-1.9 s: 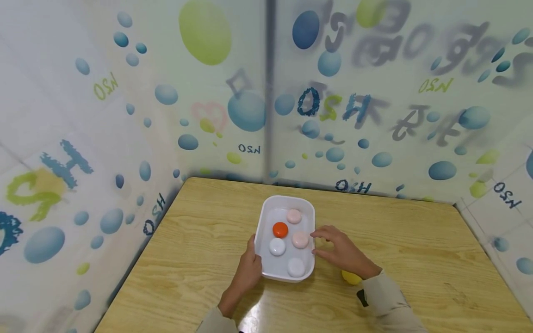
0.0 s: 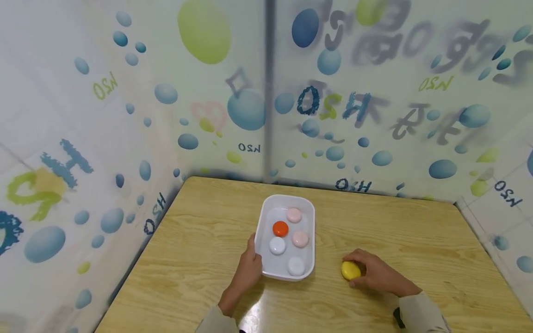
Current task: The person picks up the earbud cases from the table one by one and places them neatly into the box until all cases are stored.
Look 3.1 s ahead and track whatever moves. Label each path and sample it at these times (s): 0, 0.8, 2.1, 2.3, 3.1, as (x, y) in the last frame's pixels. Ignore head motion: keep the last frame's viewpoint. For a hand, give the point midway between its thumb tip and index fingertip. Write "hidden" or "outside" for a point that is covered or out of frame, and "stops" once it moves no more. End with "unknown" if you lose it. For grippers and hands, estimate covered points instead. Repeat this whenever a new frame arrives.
yellow earbud case: (351, 270) (324, 233) (288, 213) (286, 214) (274, 214)
right hand: (341, 272) (317, 235) (281, 215) stops

